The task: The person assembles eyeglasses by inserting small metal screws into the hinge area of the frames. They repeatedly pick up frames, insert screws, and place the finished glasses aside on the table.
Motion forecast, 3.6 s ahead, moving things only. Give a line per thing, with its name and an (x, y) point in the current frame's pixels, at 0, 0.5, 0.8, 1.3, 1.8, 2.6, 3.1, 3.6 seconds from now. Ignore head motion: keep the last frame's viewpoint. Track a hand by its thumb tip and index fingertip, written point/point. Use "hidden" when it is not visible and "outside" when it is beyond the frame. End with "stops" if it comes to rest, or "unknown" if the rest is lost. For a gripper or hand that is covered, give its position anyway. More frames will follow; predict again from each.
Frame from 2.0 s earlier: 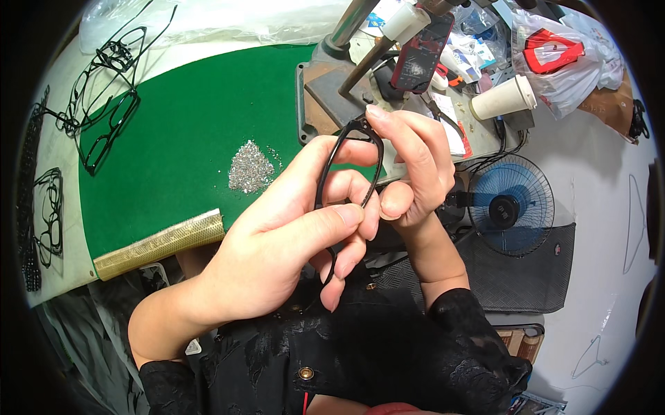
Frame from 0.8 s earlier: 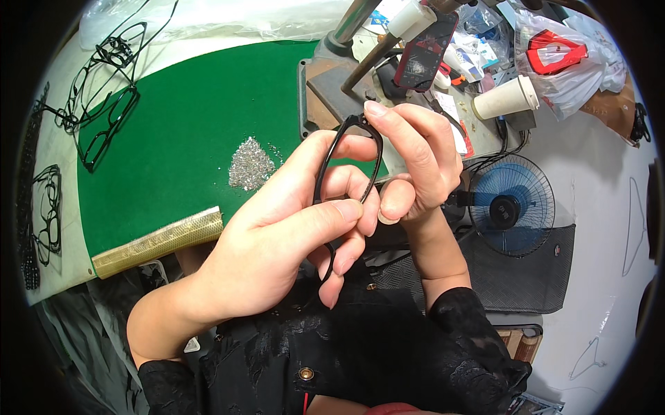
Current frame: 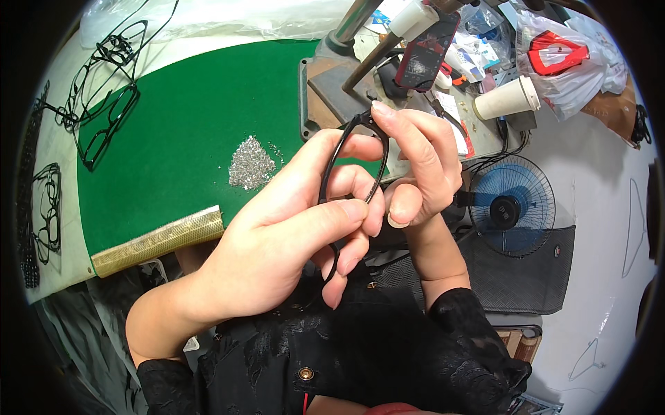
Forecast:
black eyeglass frame: (341, 198) (343, 197) (342, 197) (342, 197) (340, 198) (347, 183) (343, 124) (359, 57)
right hand: (366, 227)/(380, 107) (370, 221)/(381, 104) (365, 220)/(383, 106) (380, 220)/(386, 107) (362, 220)/(381, 108) (393, 204)/(383, 85) (376, 133)/(391, 70) (373, 138)/(383, 121)

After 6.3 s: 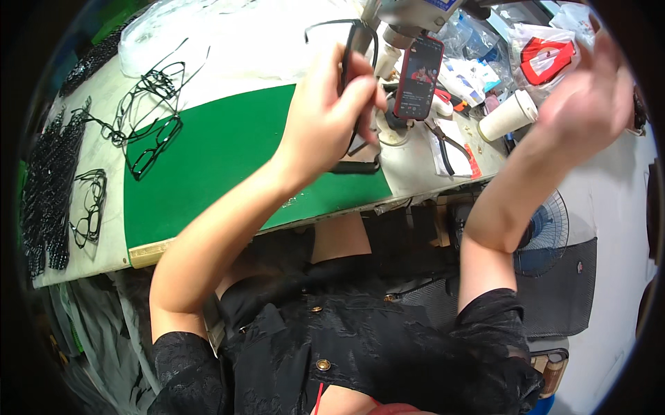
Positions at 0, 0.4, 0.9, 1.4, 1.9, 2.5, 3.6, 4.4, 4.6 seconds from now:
black eyeglass frame: (351, 83) (314, 131) (93, 263) (80, 245) (76, 240) (95, 212) stops
black eyeglass frame: hidden hidden hidden hidden hidden hidden hidden (129, 82) (124, 109)
press lever with red knob: (566, 12) outside stops
left hand: (372, 79)/(369, 80) (326, 141)/(319, 132) (82, 265)/(78, 257) (64, 248)/(60, 244) (63, 240)/(59, 234) (98, 259)/(66, 259) (175, 104)/(151, 78) (140, 63)/(146, 71) (129, 103)/(127, 115)

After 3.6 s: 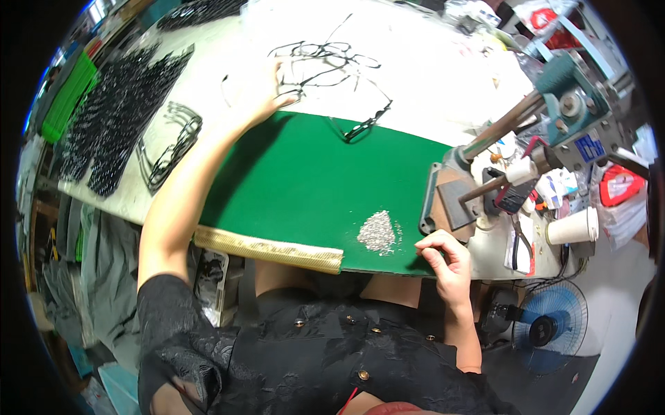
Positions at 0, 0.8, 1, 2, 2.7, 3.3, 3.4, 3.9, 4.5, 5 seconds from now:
black eyeglass frame: hidden (261, 56) (250, 83) (286, 146) (286, 146) (286, 146) (286, 146) (286, 146) (286, 146) (325, 84)
clear plastic bag: (400, 47) (400, 47) (400, 47) (352, 7) (186, 310) (178, 407) (206, 362) (228, 311) (240, 323) (218, 301)
left hand: (294, 99)/(276, 60) (275, 41)/(278, 53) (254, 79)/(246, 89) (292, 14)/(286, 24) (32, 141)/(45, 127) (192, 392)/(195, 392) (202, 352)/(204, 349) (215, 304)/(215, 302) (206, 281)/(204, 276) (220, 310)/(218, 302)
right hand: (422, 250)/(419, 247) (419, 258)/(416, 253) (419, 246)/(417, 239) (455, 3)/outside (182, 35)/(129, 43) (312, 200)/(295, 194) (311, 230)/(292, 225) (277, 278)/(248, 240) (260, 293)/(243, 246) (307, 111)/(317, 103)

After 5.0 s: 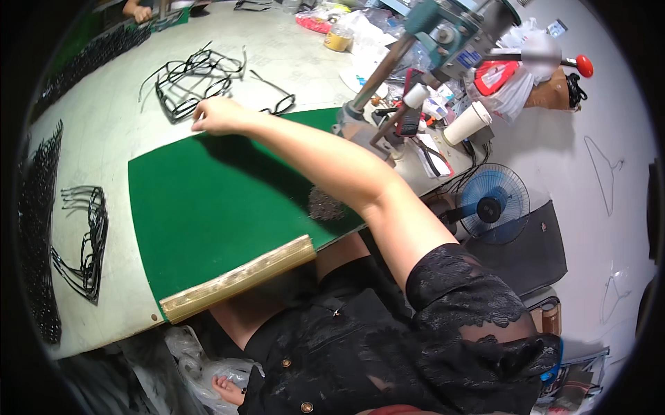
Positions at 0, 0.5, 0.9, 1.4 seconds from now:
black eyeglass frame: (279, 106) (269, 110) (260, 65) (300, 223)
clear plastic bag: (213, 373) (227, 367) (250, 354) (334, 301)
left hand: (222, 380)/(214, 375) (260, 118)/(249, 92) (271, 40)/(269, 52) (284, 239)/(247, 186)
right hand: (194, 135)/(198, 123) (355, 259)/(346, 252) (380, 215)/(376, 210) (353, 201)/(351, 198)

